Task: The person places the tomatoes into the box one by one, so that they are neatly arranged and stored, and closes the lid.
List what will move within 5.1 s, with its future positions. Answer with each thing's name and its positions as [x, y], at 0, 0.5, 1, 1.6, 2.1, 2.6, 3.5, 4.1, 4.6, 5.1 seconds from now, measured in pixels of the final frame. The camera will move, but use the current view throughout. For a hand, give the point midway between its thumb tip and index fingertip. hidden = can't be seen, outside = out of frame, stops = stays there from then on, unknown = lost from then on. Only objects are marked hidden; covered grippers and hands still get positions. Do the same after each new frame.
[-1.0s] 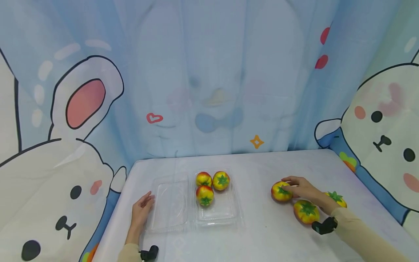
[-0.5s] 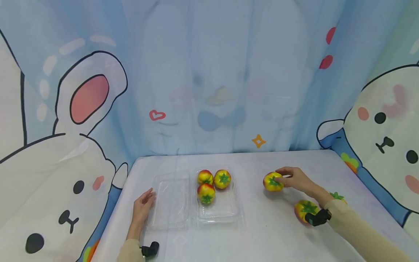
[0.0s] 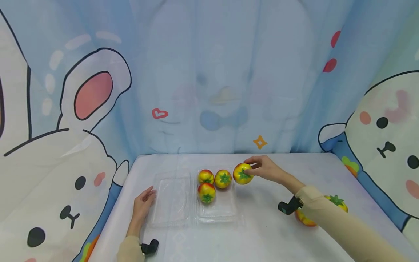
yellow-red tomato: [243, 174] [230, 179] [228, 185] [226, 189] [225, 191] [225, 194] stops
right hand: [255, 166] [240, 172] [237, 178] [235, 182] [235, 185] [235, 187] [247, 180] [316, 178] [350, 188] unknown

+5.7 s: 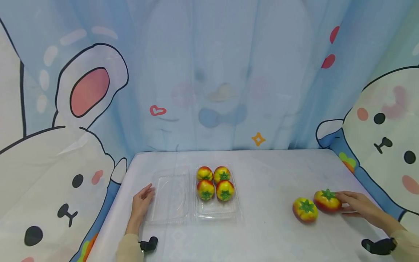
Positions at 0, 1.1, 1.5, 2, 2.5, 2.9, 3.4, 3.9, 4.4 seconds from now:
yellow-red tomato: [327, 201] [289, 173] [259, 171] [224, 185] [214, 194] [213, 201] [210, 205] [209, 205] [214, 204]
right hand: [342, 192] [302, 165] [273, 163] [238, 176] [226, 189] [224, 194] [222, 199] [221, 199] [225, 194]

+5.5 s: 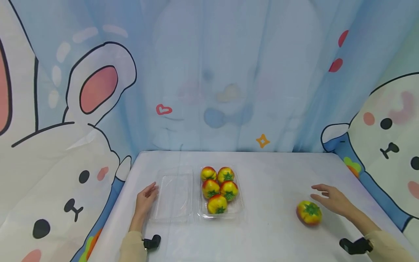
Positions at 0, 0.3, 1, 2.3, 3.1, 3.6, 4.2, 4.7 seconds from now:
yellow-red tomato: [309, 213] [309, 213] [310, 213] [247, 190] [234, 197] [231, 201] stops
right hand: [317, 189] [319, 196] [316, 200] [258, 182] [244, 188] [241, 193] stops

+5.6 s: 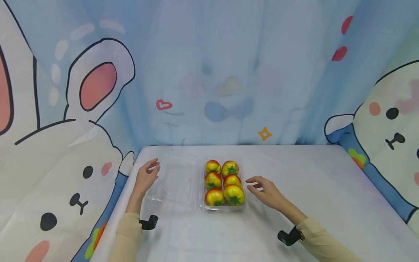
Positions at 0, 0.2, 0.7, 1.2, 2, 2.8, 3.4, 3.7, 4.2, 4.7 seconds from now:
clear plastic box with hinged lid: [199, 185] [199, 184] [200, 183] [201, 182] [207, 181] [215, 182] [220, 181] [222, 181] stops
left hand: [172, 161] [173, 159] [174, 156] [175, 154] [185, 150] [195, 152] [205, 156] [208, 158] [215, 161] [219, 162]
right hand: [256, 183] [257, 184] [257, 185] [257, 187] [258, 188] [257, 189] [258, 188] [260, 186] [264, 187] [266, 188]

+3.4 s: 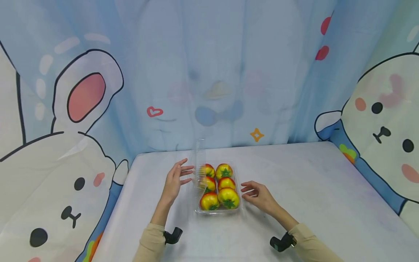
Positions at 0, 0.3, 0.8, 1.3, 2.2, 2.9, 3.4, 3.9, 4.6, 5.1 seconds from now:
left hand: [197, 160] [201, 162] [208, 165] [211, 166] [221, 170] stops
right hand: [252, 189] [254, 187] [258, 188] [259, 188] [261, 185] [249, 161] [243, 156] [242, 158] stops

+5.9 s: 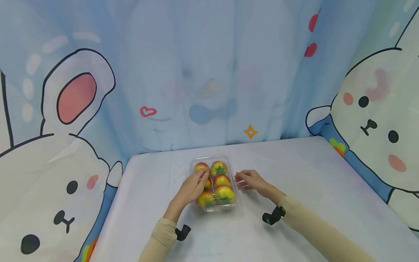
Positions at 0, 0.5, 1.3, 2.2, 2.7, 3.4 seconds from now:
right hand: [247, 174] [249, 185] [251, 197] [242, 209] [244, 206] [246, 206]

